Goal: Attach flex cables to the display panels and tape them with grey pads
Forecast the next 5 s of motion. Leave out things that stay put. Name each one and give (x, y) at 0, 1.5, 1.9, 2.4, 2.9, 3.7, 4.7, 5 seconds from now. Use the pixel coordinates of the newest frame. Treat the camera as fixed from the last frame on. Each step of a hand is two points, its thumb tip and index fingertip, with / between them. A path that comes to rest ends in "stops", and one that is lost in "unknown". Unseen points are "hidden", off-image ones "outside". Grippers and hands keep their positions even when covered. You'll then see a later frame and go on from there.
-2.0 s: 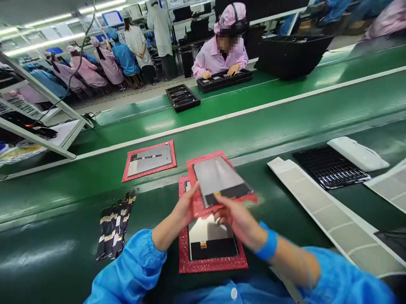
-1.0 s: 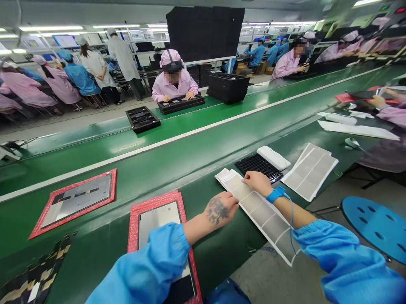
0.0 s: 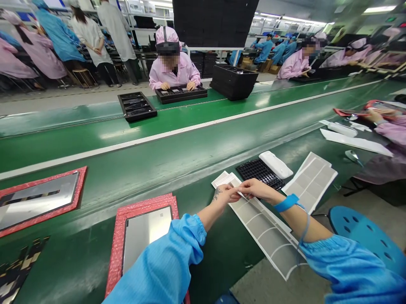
white backing sheet of grey pads: (265, 230) (264, 229) (265, 228) (265, 228) (264, 228) (258, 223) (257, 217) (257, 217)
grey adhesive pad: hidden hidden hidden hidden hidden (231, 184) (215, 255) outside
left hand: (242, 187)/(234, 191) (242, 188)/(234, 192) (240, 189)/(234, 192) (240, 188)/(238, 190) (238, 188)/(238, 188) (233, 166)/(232, 165) (174, 238)/(171, 248) outside
right hand: (232, 191)/(241, 195) (236, 189)/(243, 195) (245, 184)/(243, 188) (241, 187)/(236, 189) (240, 184)/(240, 188) (237, 185)/(236, 190) (227, 263)/(230, 269) outside

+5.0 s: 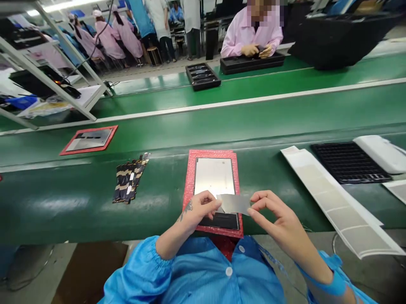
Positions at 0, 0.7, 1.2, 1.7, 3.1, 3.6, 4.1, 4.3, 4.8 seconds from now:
grey adhesive pad: (233, 203) (231, 201) (231, 201) (226, 210) (220, 211) stops
left hand: (223, 200)/(215, 207) (221, 208)/(217, 207) (223, 205)/(217, 208) (213, 215)/(206, 221) (209, 218)/(206, 225) stops
right hand: (250, 206)/(254, 216) (246, 213)/(249, 220) (245, 213)/(248, 220) (238, 216)/(242, 226) (237, 222)/(239, 228) stops

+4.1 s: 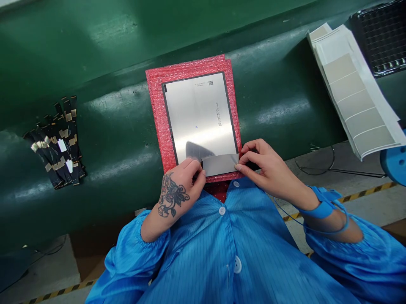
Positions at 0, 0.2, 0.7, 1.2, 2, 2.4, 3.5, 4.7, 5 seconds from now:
grey adhesive pad: (221, 165) (221, 165) (221, 165) (221, 165) (220, 165) (219, 157) stops
black flex cable: hidden hidden hidden hidden hidden hidden (49, 147) (254, 151) (212, 121)
left hand: (202, 171)/(200, 180) (202, 171)/(201, 179) (202, 171)/(200, 179) (201, 170)/(199, 180) (202, 174)/(204, 168) (215, 181)/(215, 158) (81, 156)/(75, 162) (218, 187)/(221, 193) (192, 167)/(194, 157)
right hand: (239, 164)/(241, 169) (239, 164)/(241, 169) (238, 164)/(241, 168) (238, 164)/(240, 169) (246, 164)/(246, 158) (210, 180)/(210, 153) (252, 155)/(265, 122) (219, 173)/(225, 182) (199, 143)/(203, 149)

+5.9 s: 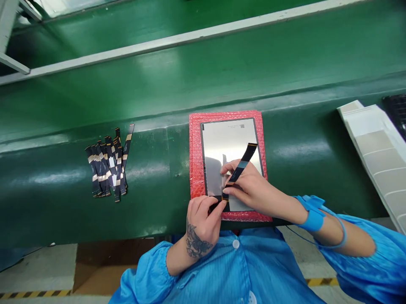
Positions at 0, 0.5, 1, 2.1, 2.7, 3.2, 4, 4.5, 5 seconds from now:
display panel on red bubble wrap: (233, 163) (233, 163) (233, 163) (233, 163) (227, 167) (214, 160) (122, 96) stops
white backing sheet of grey pads: (384, 167) (384, 167) (384, 167) (384, 167) (384, 167) (384, 167) (384, 167) (404, 185) outside
grey adhesive pad: (241, 205) (241, 205) (241, 205) (241, 205) (241, 205) (259, 200) (244, 17) stops
black flex cable: (240, 169) (238, 169) (236, 169) (227, 169) (228, 171) (230, 156) (139, 61) stops
left hand: (216, 210)/(225, 201) (214, 212)/(225, 204) (216, 212)/(226, 204) (220, 214)/(226, 201) (203, 190)/(191, 171) (207, 159)/(192, 137) (184, 13)/(169, 18) (385, 137)/(381, 134) (376, 150)/(383, 147)
right hand: (225, 187)/(227, 194) (224, 188)/(227, 193) (222, 188)/(226, 194) (232, 167)/(246, 144) (237, 178)/(249, 148) (260, 191)/(273, 153) outside (396, 144)/(396, 141) outside

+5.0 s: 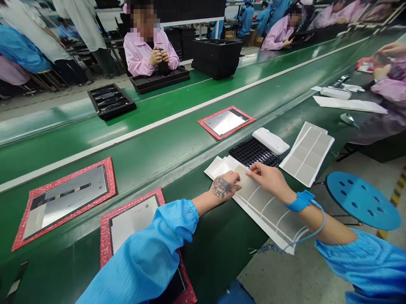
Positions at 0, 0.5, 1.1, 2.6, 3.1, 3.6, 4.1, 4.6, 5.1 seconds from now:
white backing sheet of grey pads: (266, 207) (267, 211) (265, 213) (268, 216) (267, 215) (261, 213) (262, 215) (253, 209) (253, 209)
grey adhesive pad: hidden hidden hidden (240, 178) (239, 177) (236, 173) (241, 212) (166, 269) (147, 299)
left hand: (238, 187)/(239, 184) (240, 181)/(239, 185) (242, 178)/(235, 184) (235, 177)/(237, 176) (235, 177)/(237, 177) (226, 174)/(228, 160) (230, 170)/(230, 170) (158, 270)/(155, 267) outside
right hand: (247, 171)/(248, 174) (242, 179)/(248, 185) (236, 181)/(241, 187) (245, 179)/(243, 179) (246, 179)/(243, 183) (244, 176)/(240, 179) (255, 217)/(258, 223) (178, 281)/(188, 290) (162, 288)/(175, 291)

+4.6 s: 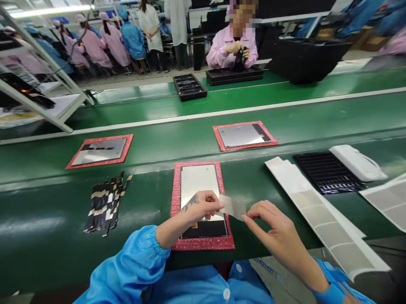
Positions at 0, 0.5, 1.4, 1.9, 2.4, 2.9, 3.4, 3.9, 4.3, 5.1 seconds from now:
grey adhesive pad: (233, 207) (208, 221) (211, 225) (206, 227) (211, 221) (213, 225) stops
left hand: (229, 203)/(217, 206) (198, 221)/(190, 227) (197, 226)/(194, 234) (204, 227)/(196, 230) (210, 224)/(198, 229) (199, 224)/(195, 232) (199, 226)/(196, 234) stops
right hand: (246, 215)/(251, 225) (221, 220)/(226, 229) (226, 221)/(229, 230) (206, 250)/(216, 241) (224, 226)/(230, 222) (228, 229)/(230, 237) (225, 227)/(229, 233) stops

